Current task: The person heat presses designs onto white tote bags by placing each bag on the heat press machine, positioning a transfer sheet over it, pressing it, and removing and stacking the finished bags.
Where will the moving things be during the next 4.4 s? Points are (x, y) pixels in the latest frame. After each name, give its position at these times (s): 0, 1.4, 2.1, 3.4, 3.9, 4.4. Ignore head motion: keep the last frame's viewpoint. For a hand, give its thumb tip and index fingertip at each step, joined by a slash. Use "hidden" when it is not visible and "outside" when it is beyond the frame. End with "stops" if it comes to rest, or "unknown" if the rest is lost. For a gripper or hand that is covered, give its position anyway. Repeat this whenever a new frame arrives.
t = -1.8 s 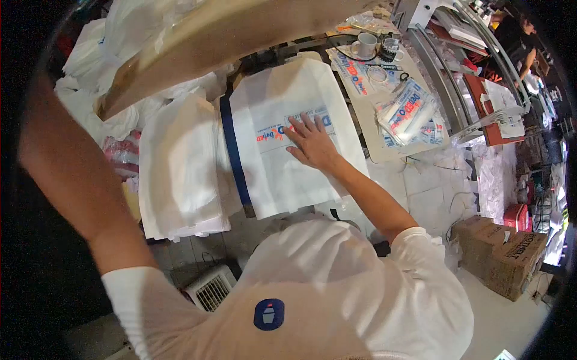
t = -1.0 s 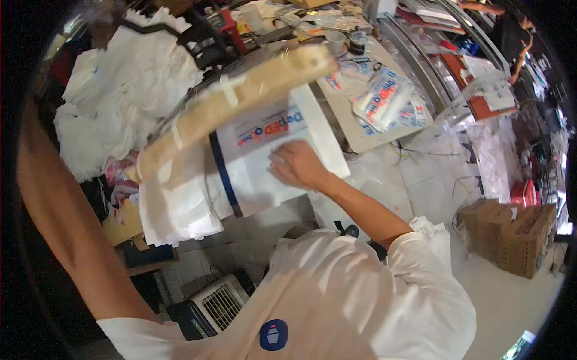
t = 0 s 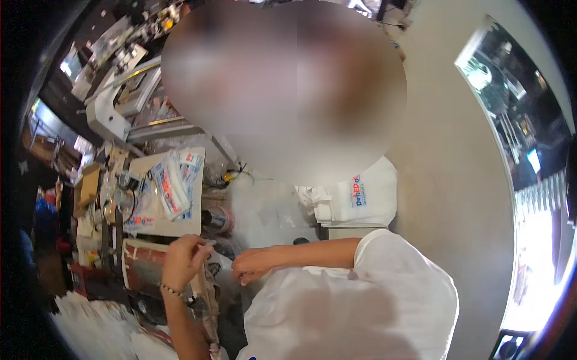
heat press upper platen with handle: (162, 283) (162, 283) (173, 296) (141, 309) (114, 309) (93, 307)
left hand: (207, 248)/(201, 245) (240, 263)/(236, 248) (128, 277)/(119, 268) (108, 320)/(109, 323) unknown
right hand: (246, 283)/(244, 278) (187, 351)/(175, 336) (189, 336)/(188, 329) outside/(143, 352) unknown

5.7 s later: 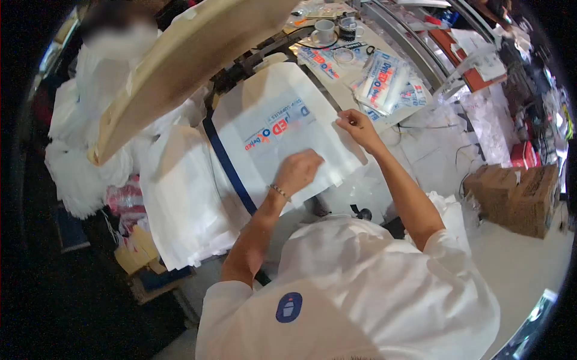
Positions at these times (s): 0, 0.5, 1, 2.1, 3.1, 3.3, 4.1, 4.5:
white tote bag: (284, 137) (294, 141) (471, 207) (448, 241) hidden hidden hidden hidden
white tote bag: (188, 196) (188, 196) (188, 196) (188, 196) (187, 195) (183, 196) (268, 158) (290, 138)
clear logo transfer sheet: hidden hidden hidden hidden (377, 79) (378, 78) (387, 91) (389, 85)
left hand: (316, 158)/(318, 158) (341, 222)/(342, 217) (354, 225)/(353, 222) (297, 191)/(295, 186) (150, 212)/(144, 219) (143, 218)/(139, 221) (210, 178)/(198, 174) (238, 152)/(228, 152)
right hand: (338, 121)/(340, 116) (332, 114)/(325, 102) (464, 235)/(475, 229) (447, 230)/(453, 237) (376, 104)/(376, 94) (377, 103)/(376, 97) (399, 89)/(401, 87) (382, 93)/(382, 81)

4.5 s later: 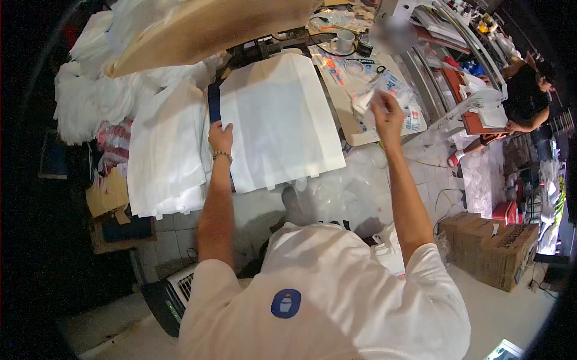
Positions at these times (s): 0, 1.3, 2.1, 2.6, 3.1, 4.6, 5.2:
heat press upper platen with handle: (216, 31) hidden (289, 124) (289, 124) (289, 124) (292, 116) (286, 116)

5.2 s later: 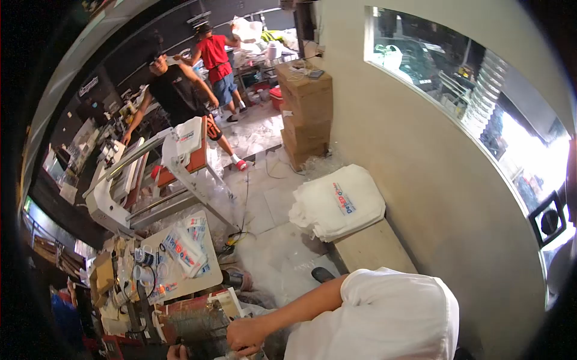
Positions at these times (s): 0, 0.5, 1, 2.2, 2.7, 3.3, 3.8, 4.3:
heat press upper platen with handle: (198, 333) (202, 334) (209, 339) (180, 353) (152, 358) (126, 359) stops
left hand: (182, 348)/(181, 347) (180, 348)/(173, 353) (181, 350)/outside unknown
right hand: (243, 351)/(246, 342) (263, 352)/(252, 342) (274, 351)/(247, 354) unknown

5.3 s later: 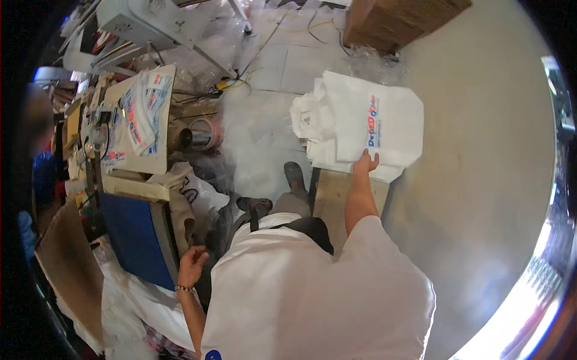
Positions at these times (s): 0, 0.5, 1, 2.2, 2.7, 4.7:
white tote bag: (149, 301) (149, 301) (168, 297) (147, 294) (119, 257) (142, 233)
left hand: (205, 252)/(202, 247) (138, 304)/(140, 304) (157, 321)/(163, 332) (144, 321)/(145, 320) (104, 290)/(100, 286) unknown
right hand: (365, 145)/(378, 149) (353, 129)/(372, 123) (140, 140)/(131, 131) (126, 116)/(130, 109) (117, 128)/(118, 117) unknown

